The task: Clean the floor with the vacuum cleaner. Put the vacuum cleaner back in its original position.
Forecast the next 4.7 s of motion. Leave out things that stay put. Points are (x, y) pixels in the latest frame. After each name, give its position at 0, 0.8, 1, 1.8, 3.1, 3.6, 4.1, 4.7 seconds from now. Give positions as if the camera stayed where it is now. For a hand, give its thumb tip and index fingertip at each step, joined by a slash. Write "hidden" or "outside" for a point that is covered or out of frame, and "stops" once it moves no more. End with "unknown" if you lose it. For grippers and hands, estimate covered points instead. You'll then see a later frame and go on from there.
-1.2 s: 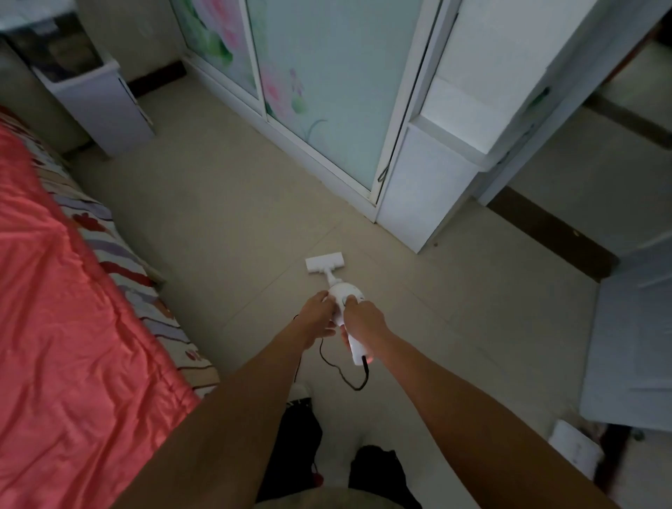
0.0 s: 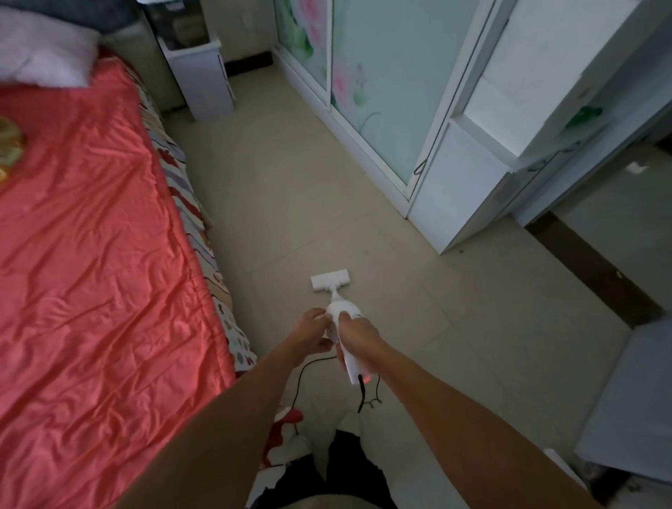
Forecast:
white stick vacuum cleaner: (342, 311) (311, 282) (316, 272) (351, 247) (561, 326) outside outside hidden
left hand: (330, 320)/(333, 319) (296, 292)/(299, 284) (300, 285)/(303, 273) (327, 277)/(332, 246) (624, 349)/(635, 271) outside outside unknown
right hand: (343, 312)/(339, 336) (311, 286)/(313, 310) (320, 281)/(321, 304) (349, 262)/(362, 270) outside outside unknown

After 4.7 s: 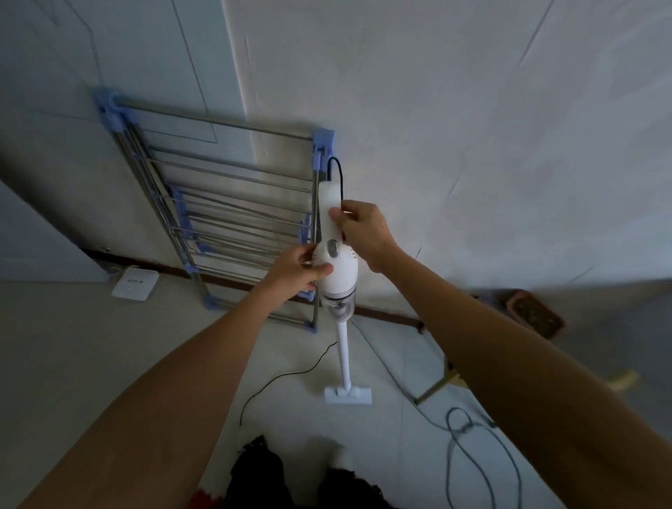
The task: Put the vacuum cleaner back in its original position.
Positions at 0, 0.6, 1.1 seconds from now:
white stick vacuum cleaner: (337, 278) (342, 234) (354, 211)
left hand: (332, 272)/(326, 250) (340, 231)/(337, 214) (352, 211)/(350, 198)
right hand: (332, 210)/(329, 218) (347, 185)/(344, 180) (363, 168)/(359, 169)

